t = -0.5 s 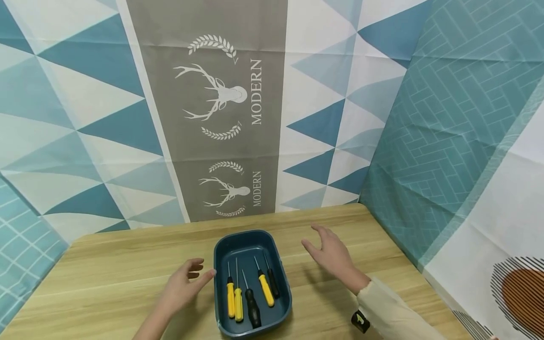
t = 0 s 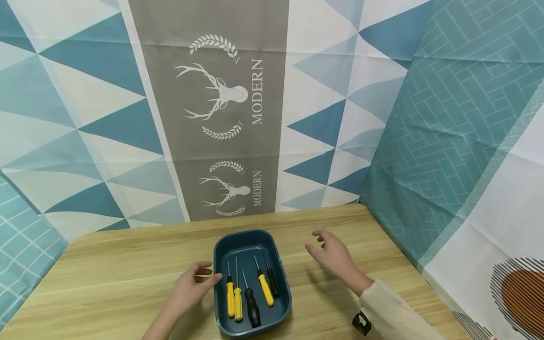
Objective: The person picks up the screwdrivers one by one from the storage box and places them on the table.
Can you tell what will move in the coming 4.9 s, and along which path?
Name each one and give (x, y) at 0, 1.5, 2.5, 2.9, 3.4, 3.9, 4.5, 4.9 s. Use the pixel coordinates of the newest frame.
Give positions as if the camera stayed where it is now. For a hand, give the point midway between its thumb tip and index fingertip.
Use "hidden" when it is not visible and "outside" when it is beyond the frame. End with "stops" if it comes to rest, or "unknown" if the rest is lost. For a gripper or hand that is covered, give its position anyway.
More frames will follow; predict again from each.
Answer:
right hand: (305, 242) (302, 250) (288, 258) (284, 259) (276, 263) (269, 267) (262, 271) (254, 278)

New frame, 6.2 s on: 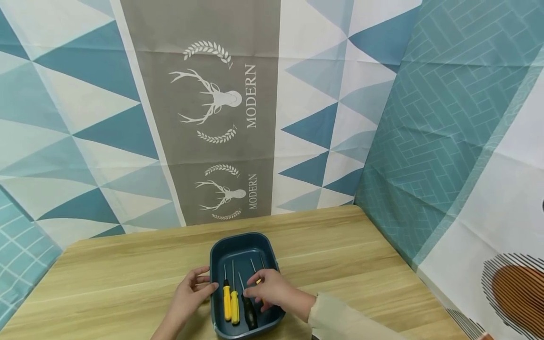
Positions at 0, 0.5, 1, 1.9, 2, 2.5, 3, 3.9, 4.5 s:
right hand: (239, 294) (239, 296) (238, 299) (239, 304) (239, 304) (237, 306) (235, 312) (240, 301) (238, 298)

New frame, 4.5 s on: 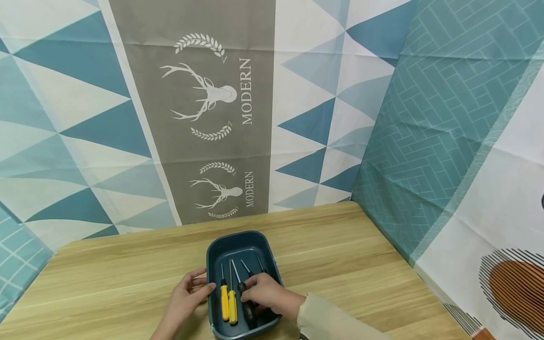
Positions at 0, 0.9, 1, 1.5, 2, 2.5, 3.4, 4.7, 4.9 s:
large black-handled screwdriver: (244, 294) (245, 287) (245, 286) (248, 281) (251, 278) (254, 275) (263, 272) (276, 264) (277, 263)
right hand: (235, 299) (236, 289) (236, 288) (240, 284) (242, 281) (246, 277) (256, 272) (268, 264) (271, 263)

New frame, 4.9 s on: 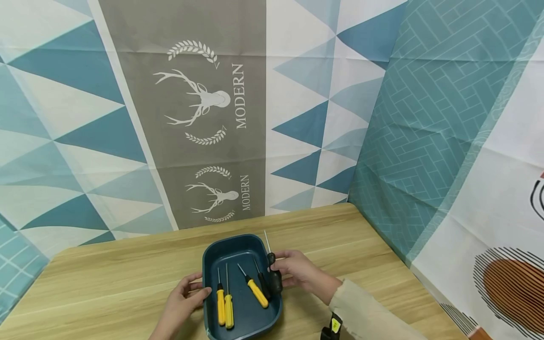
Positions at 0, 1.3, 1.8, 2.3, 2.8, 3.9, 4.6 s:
large black-handled screwdriver: (273, 265) (286, 264) (290, 265) (293, 267) (295, 268) stops
right hand: (266, 266) (279, 264) (283, 266) (286, 267) (289, 268) stops

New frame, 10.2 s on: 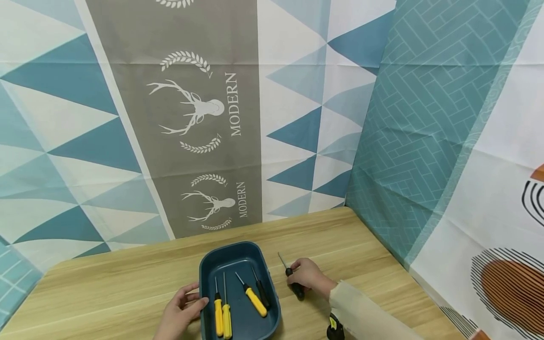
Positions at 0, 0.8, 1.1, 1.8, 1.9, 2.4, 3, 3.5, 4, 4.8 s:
right hand: (285, 279) (287, 275) (289, 272) (289, 265) (289, 264) (283, 265) (277, 269) (270, 272) (265, 276) (258, 280)

